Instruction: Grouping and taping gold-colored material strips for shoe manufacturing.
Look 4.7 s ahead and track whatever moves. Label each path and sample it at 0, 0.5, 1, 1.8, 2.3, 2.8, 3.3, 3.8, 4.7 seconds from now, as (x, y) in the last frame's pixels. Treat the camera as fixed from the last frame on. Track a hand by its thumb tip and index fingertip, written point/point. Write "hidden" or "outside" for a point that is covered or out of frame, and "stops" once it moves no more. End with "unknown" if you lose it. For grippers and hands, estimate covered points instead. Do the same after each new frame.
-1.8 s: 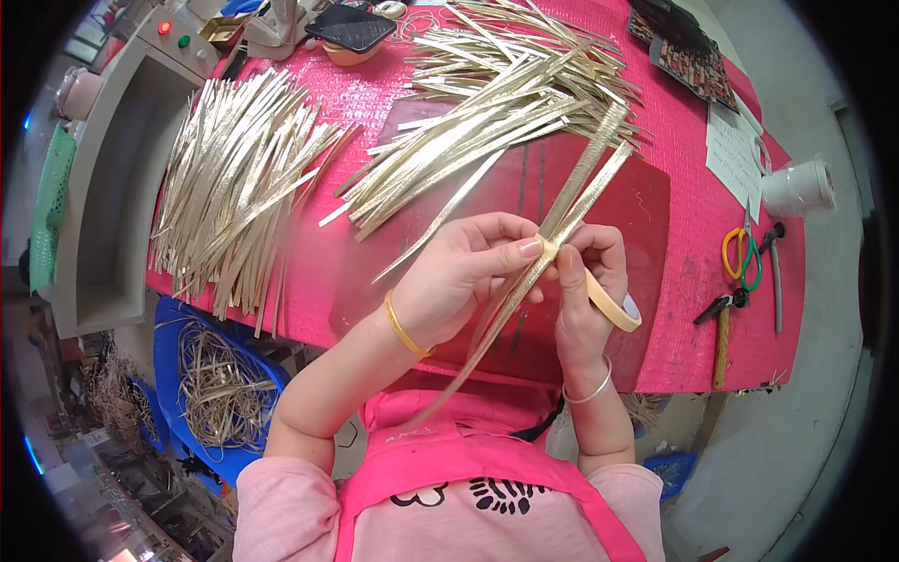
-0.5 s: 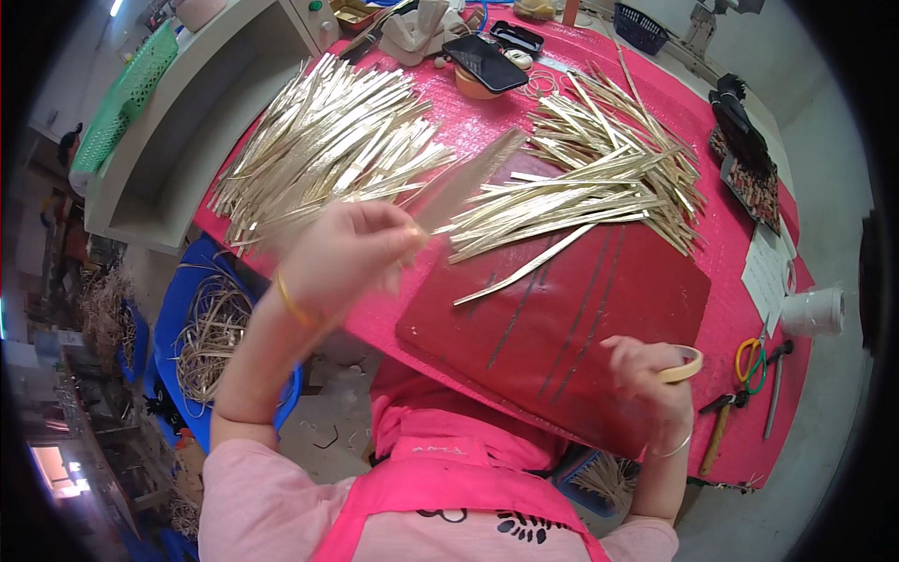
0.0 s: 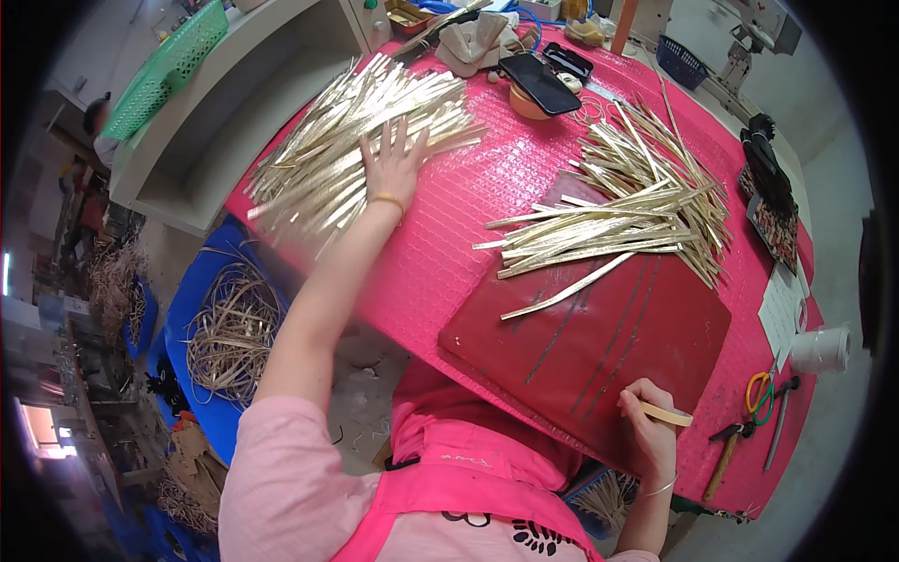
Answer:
roll of yellow tape: (663, 413) (680, 391) (707, 336) (699, 363) (703, 384) (712, 387) (715, 362) (667, 400) (644, 405)
bundle of gold strips: hidden hidden (630, 215) (619, 360) (628, 365) (620, 381) (610, 381) (610, 361) (607, 359)
left hand: (415, 160)/(427, 131) (591, 193)/(601, 181) (640, 217)/(635, 211) (622, 356)/(624, 360) (644, 357)/(642, 359) (634, 373)/(638, 372) (599, 384)/(602, 384) (611, 357)/(611, 361) (607, 358)/(611, 358)
right hand: (621, 396)/(622, 405) (659, 349)/(657, 354) (693, 294)/(690, 295) (689, 317)/(698, 315) (673, 346)/(695, 333) (668, 350)/(692, 337) (678, 322)/(694, 318) (671, 370)/(667, 320) (616, 355)/(611, 367)

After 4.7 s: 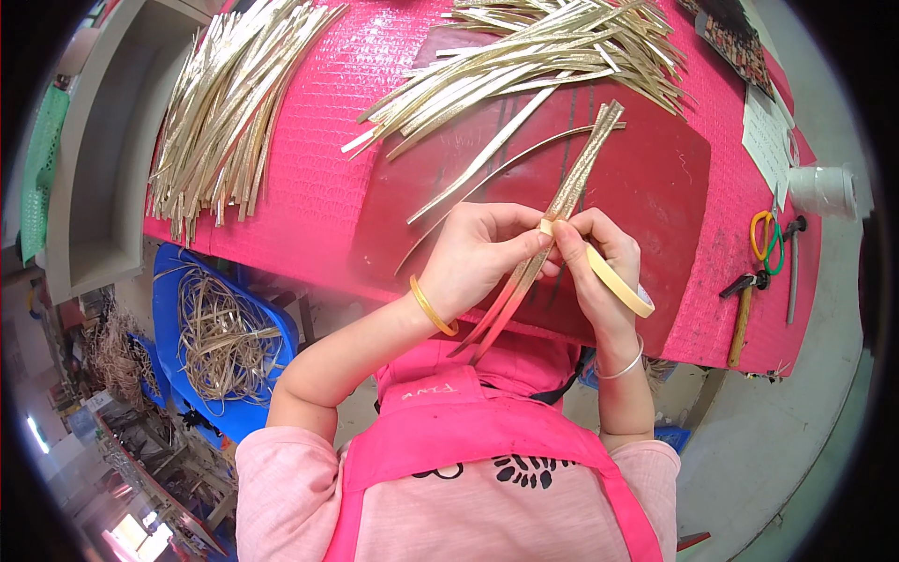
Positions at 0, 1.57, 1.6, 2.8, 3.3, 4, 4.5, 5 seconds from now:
roll of yellow tape: (620, 282) (629, 281) (629, 282) (688, 214) (693, 213) (737, 234) (756, 230) (723, 273)
bundle of gold strips: (546, 233) (563, 228) (561, 229) (286, 136) stops
bundle of gold strips: hidden hidden hidden (586, 239) (562, 218) (630, 222) (635, 233) (583, 231)
left hand: (546, 231)/(557, 228) (558, 230)/(565, 229) (558, 231)/(565, 234) (577, 96)/(566, 91) (615, 128)/(614, 124) (669, 200)/(667, 206) (651, 239)/(650, 228) (601, 231)/(602, 237)
right hand: (561, 224)/(560, 240) (560, 233)/(566, 229) (557, 234)/(561, 232) (653, 160)/(676, 150) (660, 154)/(682, 148) (706, 170)/(735, 163) (740, 162)/(760, 161) (741, 238)/(710, 199)

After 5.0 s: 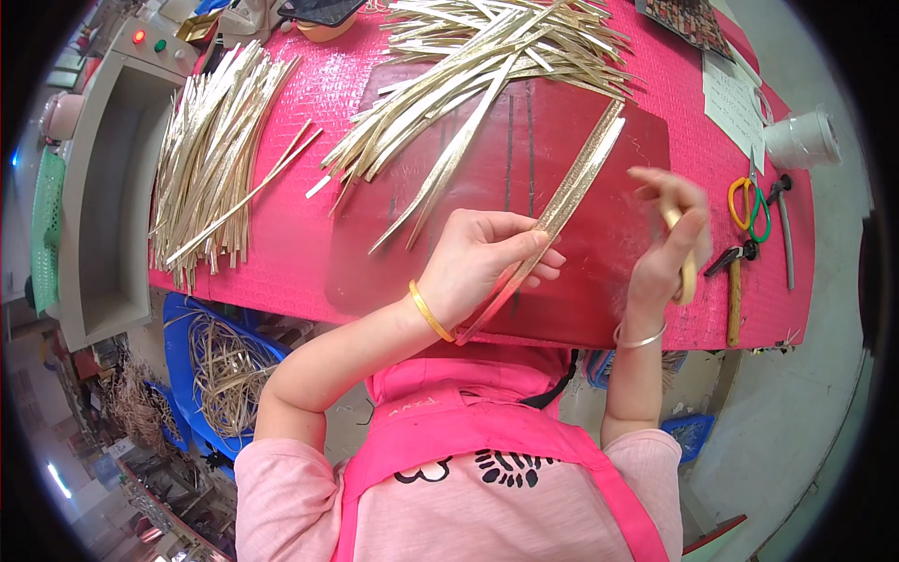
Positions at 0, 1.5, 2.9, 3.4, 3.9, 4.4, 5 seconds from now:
roll of yellow tape: (680, 253) (607, 285) (589, 267) (608, 241) (618, 164) (604, 227) (649, 201)
bundle of gold strips: (542, 236) (538, 225) (516, 223) (288, 161) (251, 191) stops
bundle of gold strips: hidden hidden hidden hidden (529, 198) (523, 196) (525, 229)
left hand: (544, 234)/(552, 239) (524, 216)/(541, 232) (512, 222)/(521, 218) (281, 158)/(296, 156) (508, 67)/(496, 64) (535, 148)/(540, 138) (536, 205)/(548, 220)
right hand: (690, 212)/(656, 178) (564, 234)/(577, 221) (540, 218)/(548, 213) (536, 259)/(548, 262) (545, 134)/(566, 138) (523, 181)/(542, 181) (590, 156)/(612, 154)

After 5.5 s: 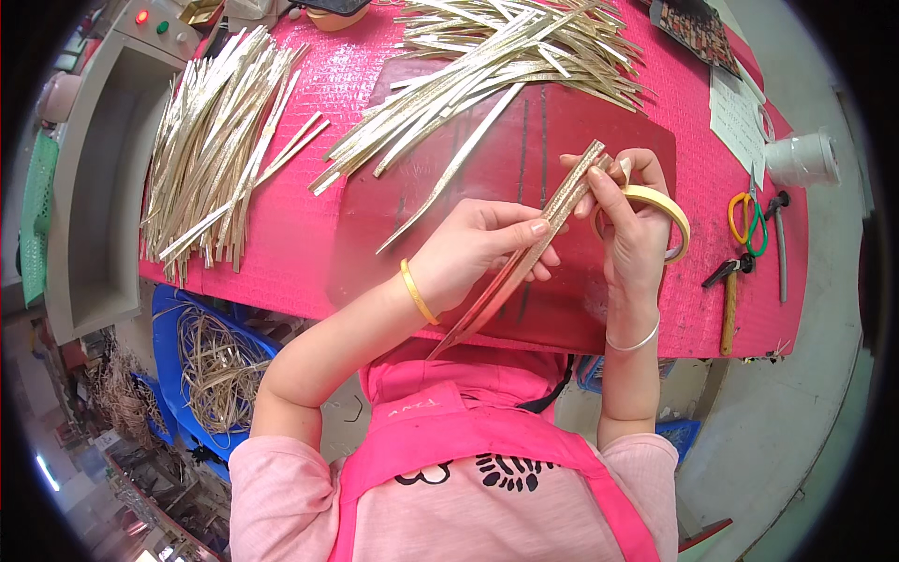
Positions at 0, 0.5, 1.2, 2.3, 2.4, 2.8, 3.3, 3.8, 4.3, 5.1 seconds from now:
roll of yellow tape: (646, 223) (652, 234) (661, 247) (614, 275) (612, 287) (616, 273) (626, 294) (608, 287) (594, 282) (593, 266)
bundle of gold strips: (534, 244) (530, 248) (533, 256) (540, 248) (533, 245) (535, 242) (521, 241) (526, 243) (542, 257) (521, 224)
left hand: (544, 217)/(557, 228) (540, 226)/(558, 235) (549, 238)/(559, 236) (546, 242)/(554, 241) (539, 241)/(546, 237) (536, 238)/(543, 241) (524, 236)/(534, 235) (527, 246)/(538, 239) (529, 258)/(569, 220) (514, 228)/(523, 216)
right hand: (591, 173)/(615, 166) (596, 182)/(622, 170) (602, 186)/(636, 175) (625, 238)/(617, 159) (571, 239)/(583, 174) (553, 229)/(580, 219) (577, 236)/(580, 246) (538, 241)/(536, 257) (547, 252)/(547, 238) (526, 225)/(538, 222)

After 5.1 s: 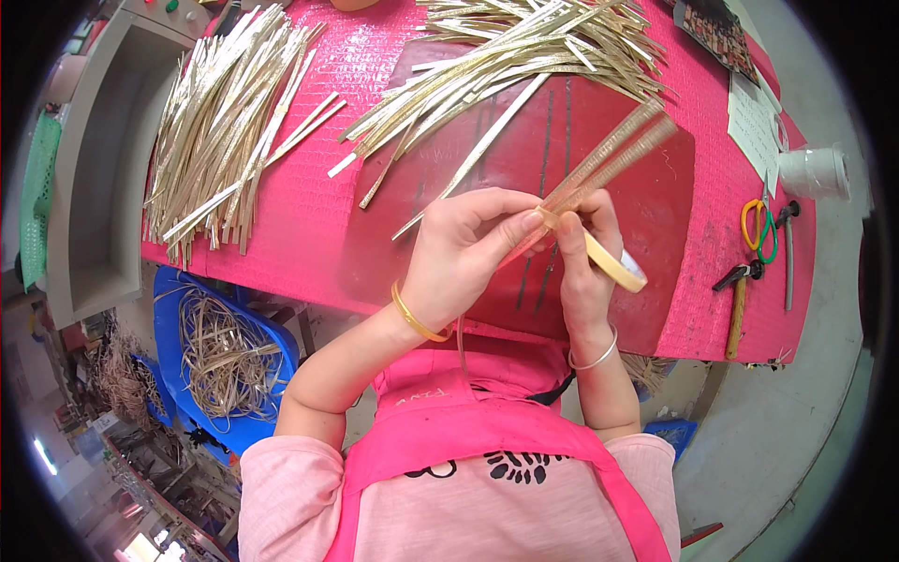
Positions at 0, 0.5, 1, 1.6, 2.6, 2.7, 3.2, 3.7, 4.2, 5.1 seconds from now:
roll of yellow tape: (614, 263) (675, 230) (671, 248) (665, 213) (670, 239) (671, 239) (673, 224) (642, 277) (656, 292) (621, 294)
bundle of gold strips: (546, 216) (299, 130) (266, 162) stops
bundle of gold strips: hidden hidden (496, 68) (548, 251) (571, 239) (570, 240) (553, 256) (560, 251) (539, 225) (538, 222)
left hand: (540, 220)/(548, 209) (297, 130)/(311, 128) (546, 64)/(532, 60) (536, 261)/(545, 266) (584, 210)/(595, 216) (585, 216)/(595, 216) (546, 264)/(551, 263) (559, 245)/(571, 242) (540, 220)/(550, 217) (535, 213)/(549, 220)
right hand: (549, 218)/(560, 215) (608, 223)/(617, 229) (614, 218)/(617, 235) (635, 158)/(653, 153) (605, 182)/(636, 173) (608, 181)/(639, 173) (631, 164)/(652, 161) (644, 239)/(620, 171) (604, 234)/(603, 249) (570, 238)/(574, 227)

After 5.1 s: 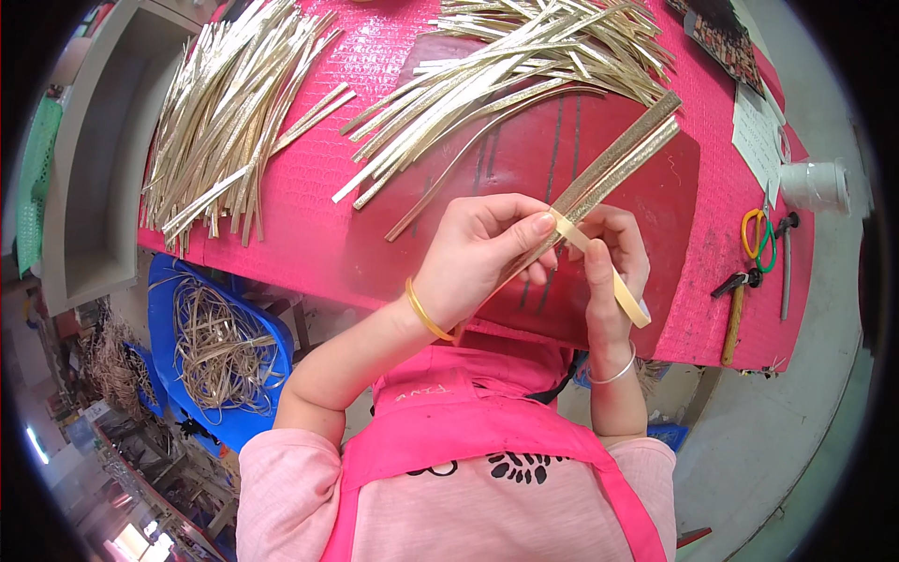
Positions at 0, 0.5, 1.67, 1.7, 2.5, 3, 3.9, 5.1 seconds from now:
roll of yellow tape: (627, 296) (616, 295) (621, 270) (613, 261) (649, 224) (665, 156) (692, 210) (703, 225)
bundle of gold strips: (558, 222) (558, 237) (254, 131) stops
bundle of gold strips: hidden hidden hidden hidden (524, 222) (526, 157) (548, 253) (546, 236)
left hand: (546, 212)/(558, 220) (541, 236)/(542, 228) (352, 62)/(345, 24) (406, 52)/(407, 6) (556, 208)/(548, 206) (555, 127)/(550, 115) (591, 194)/(597, 185) (549, 238)/(553, 238)
right hand: (578, 239)/(582, 228) (559, 244)/(576, 225) (555, 265)/(564, 265) (545, 257)/(553, 255) (596, 177)/(618, 166) (613, 95)/(638, 91) (621, 168)/(651, 158) (667, 152)/(672, 152)

